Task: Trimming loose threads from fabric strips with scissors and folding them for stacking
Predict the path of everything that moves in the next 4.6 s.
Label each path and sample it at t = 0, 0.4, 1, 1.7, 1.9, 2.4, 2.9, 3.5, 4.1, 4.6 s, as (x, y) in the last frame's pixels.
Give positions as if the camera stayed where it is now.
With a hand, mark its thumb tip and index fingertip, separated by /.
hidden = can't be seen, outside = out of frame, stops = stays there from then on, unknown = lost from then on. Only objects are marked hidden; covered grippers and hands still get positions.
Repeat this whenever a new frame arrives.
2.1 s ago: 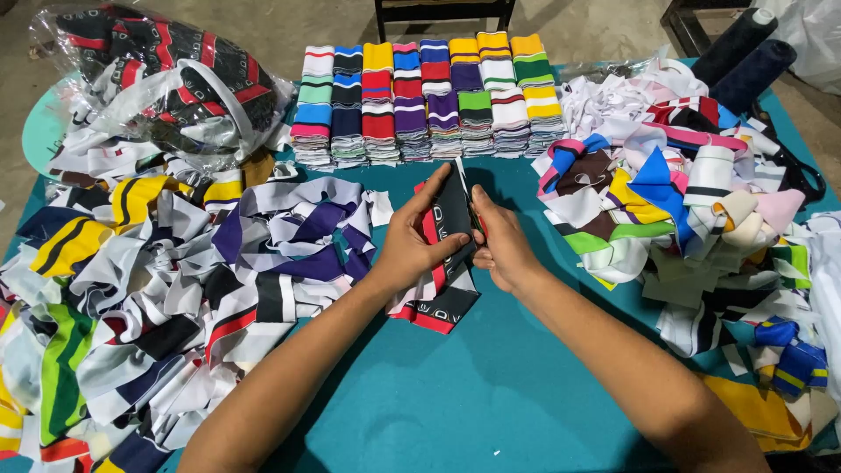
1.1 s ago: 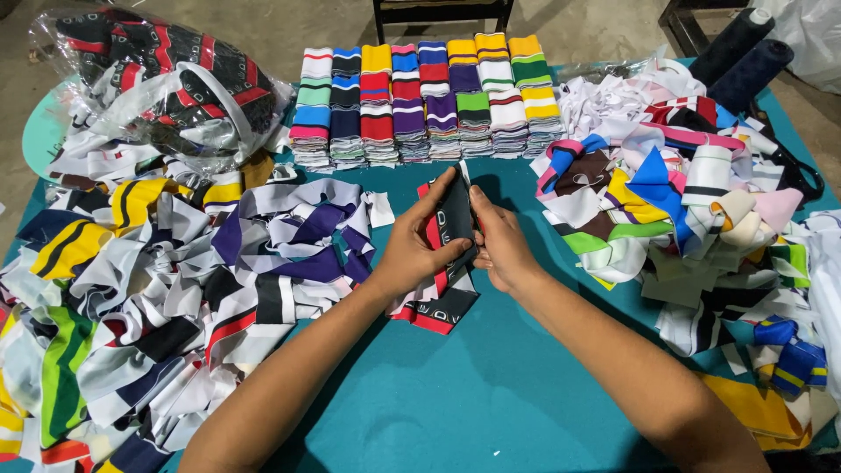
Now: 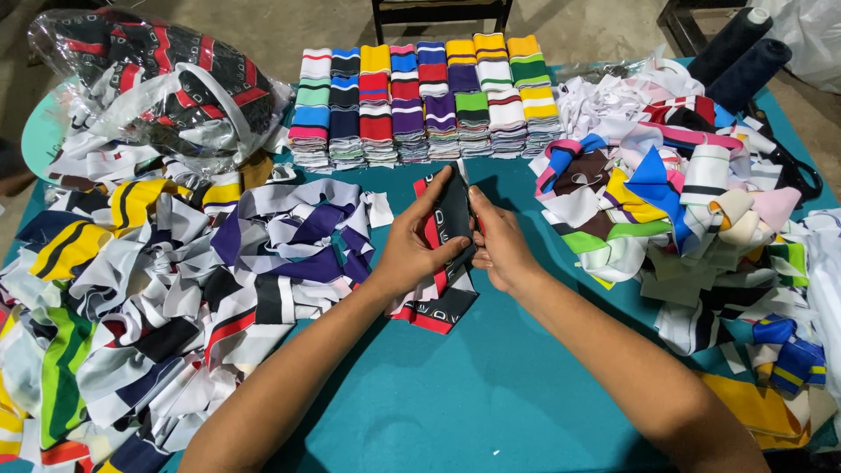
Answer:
red-handled thread snips: (473, 217) (475, 217) (478, 217) (521, 199) (501, 190) (519, 177) (476, 209) (526, 173) (493, 189) (474, 229)
left hand: (464, 238)/(444, 163) (465, 241)/(446, 165) (467, 244)/(450, 166) (448, 213)/(435, 162) (467, 229)/(465, 183) (453, 198)/(466, 203) (429, 197)/(430, 186) (428, 205)/(453, 250) (443, 201)/(450, 213) (443, 210)/(431, 190)
right hand: (470, 190)/(466, 225) (470, 188)/(471, 223) (476, 187)/(470, 223) (512, 177)/(501, 193) (486, 178)/(485, 209) (486, 182)/(492, 187) (456, 227)/(451, 222) (492, 181)/(479, 154) (469, 198)/(458, 188) (471, 198)/(456, 240)

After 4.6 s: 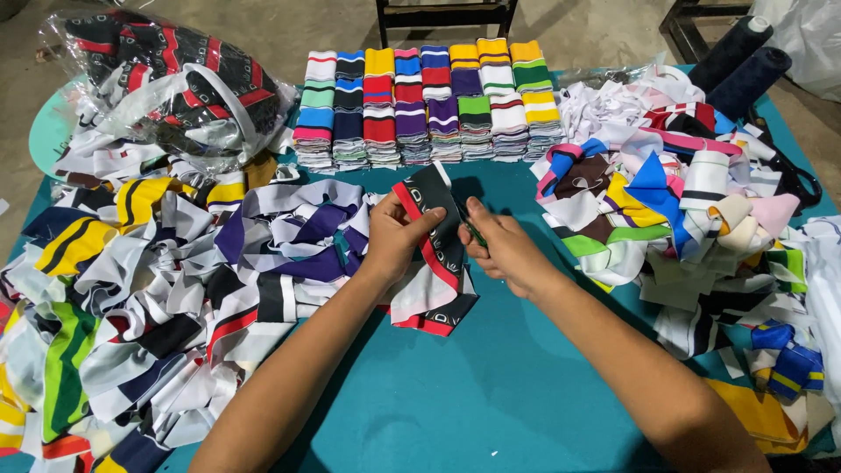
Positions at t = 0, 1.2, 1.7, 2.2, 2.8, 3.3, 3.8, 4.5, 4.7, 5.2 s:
left hand: (444, 212)/(433, 192) (464, 238)/(452, 209) (466, 241)/(456, 211) (471, 244)/(464, 208) (473, 253)/(469, 216) (472, 259)/(469, 216) (470, 264)/(469, 218) (432, 202)/(437, 217) (437, 216)/(419, 165) (423, 199)/(417, 170)
right hand: (472, 200)/(457, 241) (474, 195)/(474, 234) (475, 196)/(476, 233) (472, 193)/(476, 236) (476, 195)/(478, 235) (475, 188)/(481, 234) (479, 192)/(479, 236) (474, 201)/(469, 243) (476, 203)/(470, 243) (466, 213)/(461, 257)

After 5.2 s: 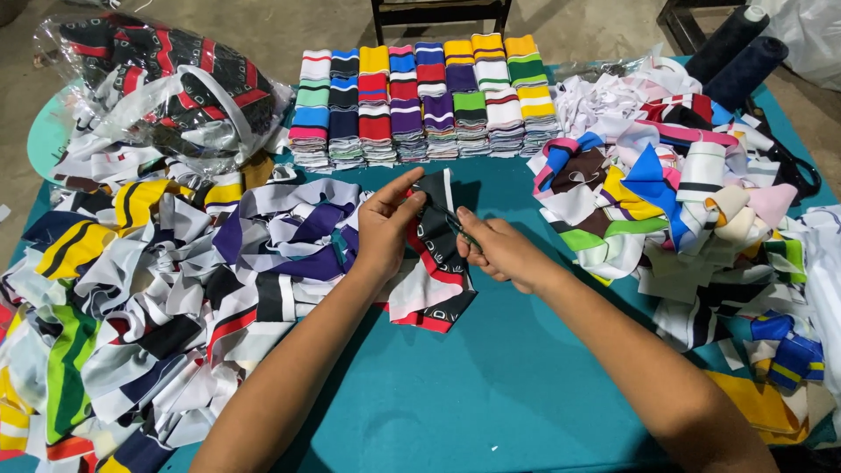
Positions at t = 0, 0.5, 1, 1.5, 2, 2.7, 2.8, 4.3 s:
red-handled thread snips: (463, 231) (486, 211) (500, 190) (490, 205) (466, 225) (474, 220) (467, 228) (469, 225)
left hand: (418, 196)/(412, 168) (410, 190)/(383, 153) (459, 232)/(454, 187) (430, 198)/(424, 170) (447, 218)/(426, 167) (444, 209)/(414, 160) (445, 208)/(413, 159) (456, 222)/(430, 168)
right hand: (462, 210)/(458, 253) (483, 182)/(471, 222) (474, 200)/(481, 206) (496, 180)/(467, 210) (469, 203)/(451, 238) (482, 200)/(459, 237) (477, 207)/(453, 245) (474, 201)/(463, 239)

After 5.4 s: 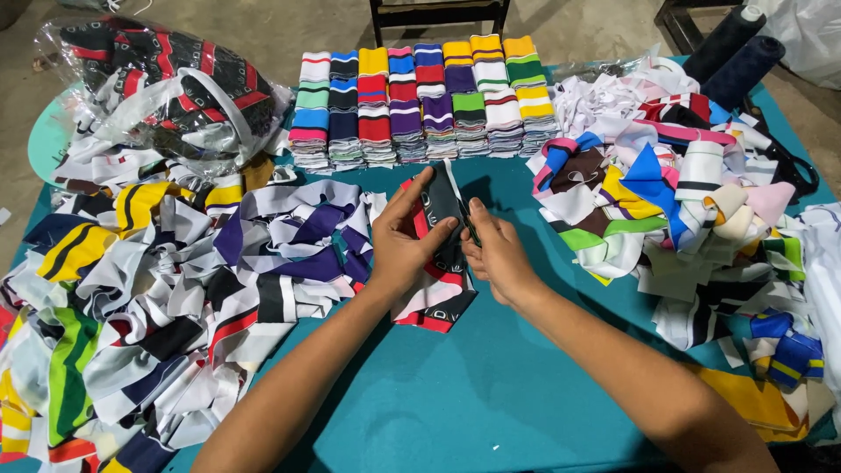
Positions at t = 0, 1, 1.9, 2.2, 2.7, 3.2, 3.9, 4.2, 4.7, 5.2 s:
red-handled thread snips: (469, 223) (472, 223) (475, 220) (475, 220) (478, 221) (475, 221) (477, 221) (481, 217) (487, 219) (490, 217)
left hand: (454, 220)/(426, 167) (461, 227)/(436, 172) (466, 232)/(443, 176) (465, 231)/(442, 176) (465, 232)/(442, 175) (465, 233)/(443, 175) (468, 237)/(447, 178) (473, 243)/(454, 184) (478, 247)/(462, 186) (476, 246)/(462, 187)
right hand: (473, 203)/(458, 238) (473, 198)/(467, 236) (477, 194)/(475, 235) (475, 194)/(480, 233) (480, 196)/(476, 234) (480, 200)/(469, 236) (481, 199)/(470, 235) (484, 195)/(475, 231) (486, 190)/(485, 225) (490, 188)/(482, 228)

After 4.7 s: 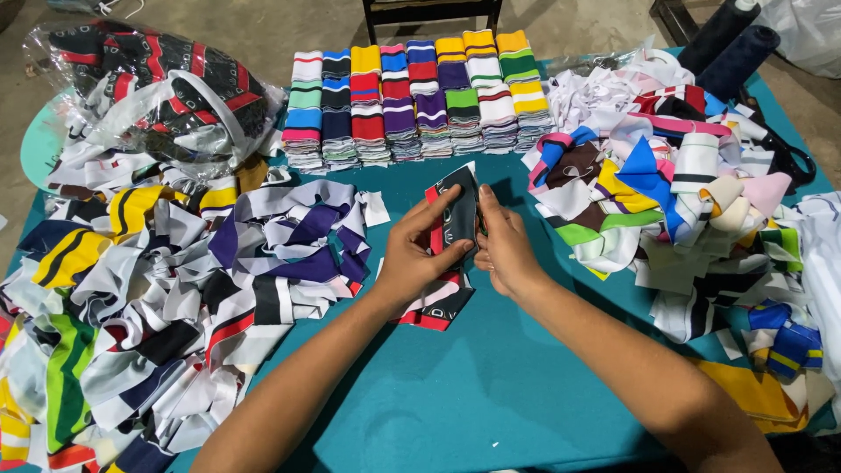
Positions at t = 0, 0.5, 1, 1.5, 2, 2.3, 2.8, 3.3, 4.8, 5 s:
black, red and white lettered fabric strip: (444, 255) (445, 257) (432, 263) stops
red-handled thread snips: (481, 215) (485, 214) (475, 199) (507, 192) (467, 200) (454, 208) stops
left hand: (472, 245)/(455, 183) (471, 243)/(455, 185) (438, 204)/(429, 202) (417, 196)/(412, 173) (429, 207)/(421, 169) (440, 221)/(433, 180) (440, 224)/(435, 180) (443, 225)/(436, 178) (452, 235)/(437, 170) (450, 226)/(435, 167)
right hand: (479, 187)/(479, 222) (484, 185)/(476, 225) (485, 181)/(472, 216) (497, 186)/(508, 199) (473, 189)/(486, 233) (455, 195)/(476, 245) (456, 192)/(470, 237) (460, 193)/(460, 231) (462, 190)/(473, 233) (463, 191)/(476, 235)

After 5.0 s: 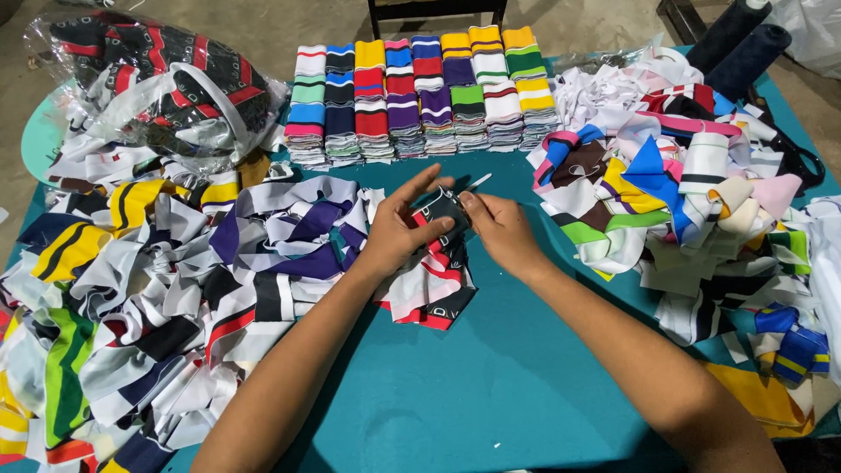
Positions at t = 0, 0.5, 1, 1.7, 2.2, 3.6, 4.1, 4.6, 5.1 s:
red-handled thread snips: (461, 204) (462, 202) (454, 210) (451, 212) (452, 211) (460, 207) (476, 199) (480, 199) (483, 194)
left hand: (453, 225)/(439, 166) (434, 203)/(427, 165) (426, 199)/(421, 169) (423, 194)/(414, 163) (423, 194)/(416, 164) (427, 196)/(420, 164) (445, 209)/(438, 172) (449, 205)/(444, 211) (438, 205)/(444, 189)
right hand: (466, 190)/(479, 234) (468, 187)/(478, 235) (460, 192)/(475, 238) (461, 203)/(464, 241) (460, 205)/(464, 242) (463, 191)/(464, 231) (458, 216)/(457, 215) (461, 213)/(459, 211) (464, 210)/(463, 206)

